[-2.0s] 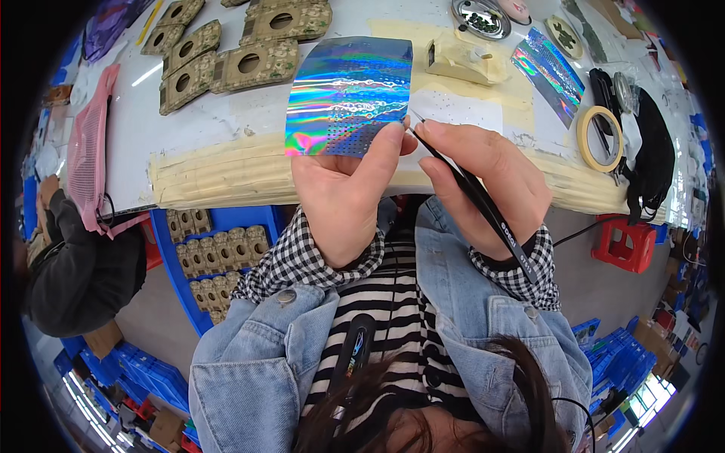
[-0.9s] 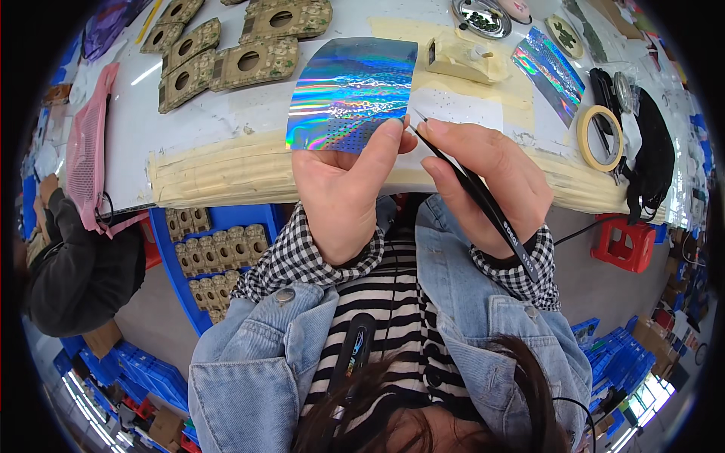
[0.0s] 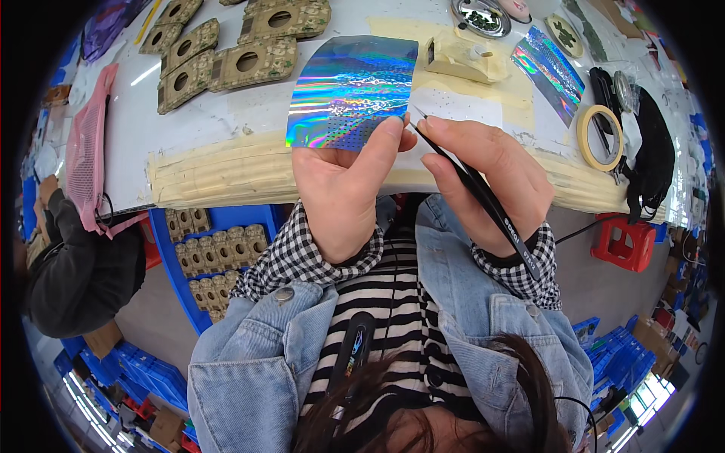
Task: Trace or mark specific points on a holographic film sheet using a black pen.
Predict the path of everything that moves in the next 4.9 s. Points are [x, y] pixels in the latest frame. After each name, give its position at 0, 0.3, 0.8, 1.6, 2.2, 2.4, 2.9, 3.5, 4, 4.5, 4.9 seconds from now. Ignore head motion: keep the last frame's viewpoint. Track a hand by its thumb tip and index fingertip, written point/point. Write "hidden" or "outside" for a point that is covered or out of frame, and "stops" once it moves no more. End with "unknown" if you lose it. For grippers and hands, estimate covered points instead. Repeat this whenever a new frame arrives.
black tweezers: [479, 189] [479, 189] [478, 190] [467, 196] [459, 200] [465, 199] [497, 173] [486, 128] stops
left hand: [393, 125]/[387, 107] [393, 126]/[387, 108] [392, 128]/[387, 110] [393, 128]/[385, 110] [387, 118]/[390, 102] [388, 120]/[389, 104] [379, 117]/[373, 93] [382, 127]/[379, 101] stops

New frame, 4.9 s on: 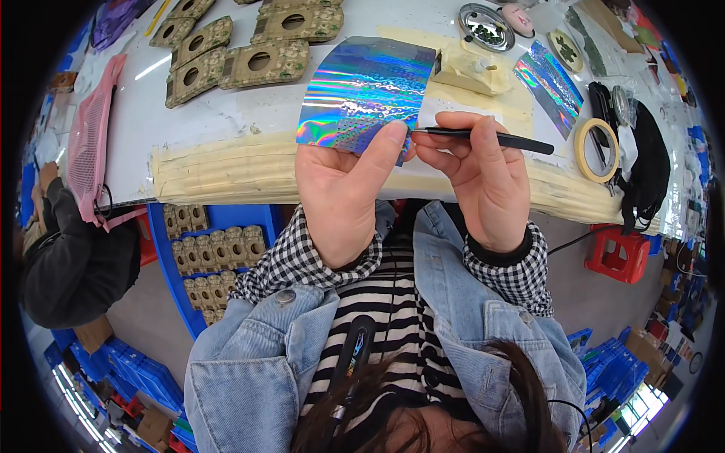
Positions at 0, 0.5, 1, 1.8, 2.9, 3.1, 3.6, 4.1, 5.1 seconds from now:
holographic film sheet: [366, 96] [370, 96] [374, 92] [373, 93] [352, 96] [352, 98] [352, 96] [354, 93] [337, 95]
black tweezers: [484, 137] [478, 133] [473, 132] [474, 131] hidden hidden [471, 214] [471, 203] [470, 187]
left hand: [390, 129]/[388, 104] [394, 130]/[395, 110] [393, 128]/[388, 103] [388, 132]/[387, 106] [393, 128]/[382, 111] [392, 129]/[382, 112] [393, 125]/[385, 112] [394, 126]/[386, 112] [366, 116]/[365, 100]

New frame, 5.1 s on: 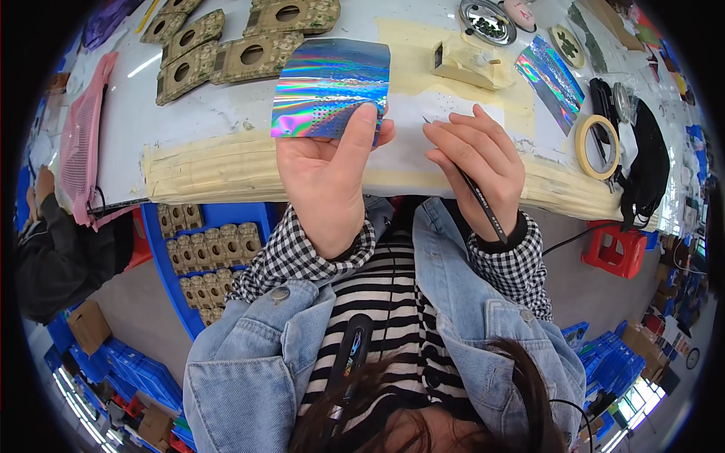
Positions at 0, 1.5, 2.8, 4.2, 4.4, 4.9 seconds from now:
holographic film sheet: [333, 88] [353, 82] [369, 89] stops
black tweezers: [471, 183] [501, 179] [488, 129] [468, 125] [468, 123] [481, 121]
left hand: [364, 110]/[363, 94] [389, 116]/[384, 97] [393, 123]/[395, 100] [392, 125]/[381, 94] [393, 125]/[382, 95] [392, 122]/[389, 97]
right hand: [433, 152]/[436, 129] [449, 175]/[458, 130] [493, 116]/[444, 108] [485, 108]/[432, 108] [486, 107]/[432, 108] [501, 106]/[446, 105]

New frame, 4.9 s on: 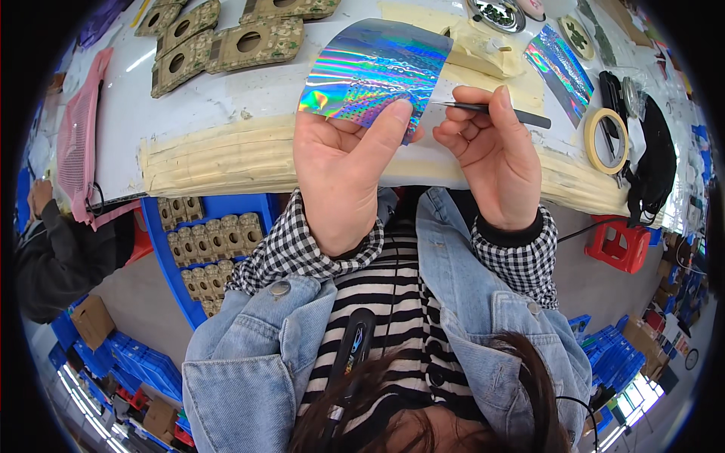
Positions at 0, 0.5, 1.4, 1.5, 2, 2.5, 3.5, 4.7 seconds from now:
holographic film sheet: [375, 75] [366, 72] [365, 78] [365, 78] [368, 75] [330, 71] [359, 71] [371, 76]
black tweezers: [491, 110] [511, 197] [482, 197] [482, 197] [482, 195] [470, 171] [500, 113] [483, 110]
left hand: [398, 110]/[393, 84] [399, 103]/[390, 84] [402, 107]/[383, 83] [401, 107]/[383, 84] [401, 106]/[384, 84] [355, 89]/[350, 70] [380, 99]/[375, 76] [394, 113]/[373, 81]
right hand: [511, 95]/[454, 93] [453, 171]/[466, 129] [433, 167]/[435, 127] [433, 167]/[434, 128] [425, 173]/[432, 131] [439, 137]/[439, 114] [522, 100]/[453, 93] [508, 93]/[438, 94]

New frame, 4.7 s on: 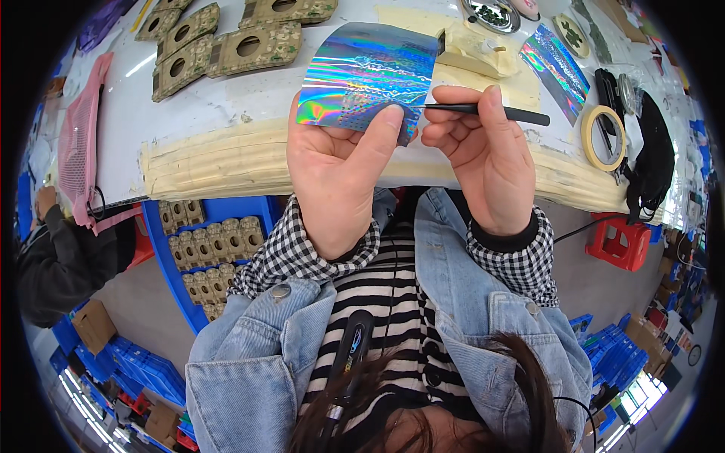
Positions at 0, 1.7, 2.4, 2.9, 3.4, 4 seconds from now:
holographic film sheet: [368, 78] [368, 78] [362, 78] [396, 108] [396, 123] [416, 82]
black tweezers: [479, 110] [476, 107] [526, 147] [518, 134] [521, 155] [529, 118]
left hand: [392, 114]/[370, 83] [395, 115]/[367, 82] [393, 113]/[388, 87] [379, 126]/[384, 85] [373, 147]/[372, 103] [395, 118]/[379, 77]
right hand: [504, 92]/[435, 95] [501, 87]/[434, 93] [494, 117]/[474, 92] [453, 108]/[475, 100] [453, 124]/[475, 115] [468, 95]/[492, 90]

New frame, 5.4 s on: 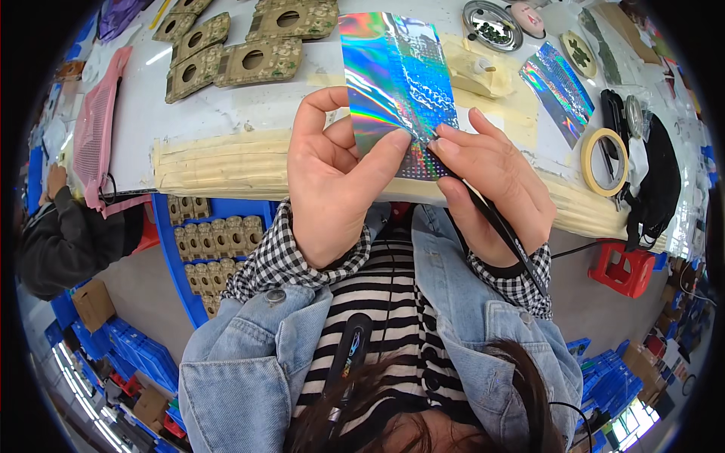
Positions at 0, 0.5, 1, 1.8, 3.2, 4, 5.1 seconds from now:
holographic film sheet: [399, 91] [392, 87] [387, 79] [395, 108] [379, 110] [377, 109] [322, 91]
black tweezers: [489, 210] [485, 204] [490, 207] [484, 207] [460, 224] [453, 231] [475, 185]
left hand: [398, 137]/[362, 93] [397, 134]/[360, 93] [397, 135]/[351, 93] [392, 133]/[362, 95] [381, 128]/[358, 104] [378, 132]/[353, 105] [310, 110]/[285, 93]
right hand: [439, 173]/[441, 147] [433, 167]/[436, 140] [438, 163]/[439, 139] [433, 165]/[433, 138] [415, 171]/[413, 149] [405, 192]/[401, 161] [438, 154]/[439, 131]

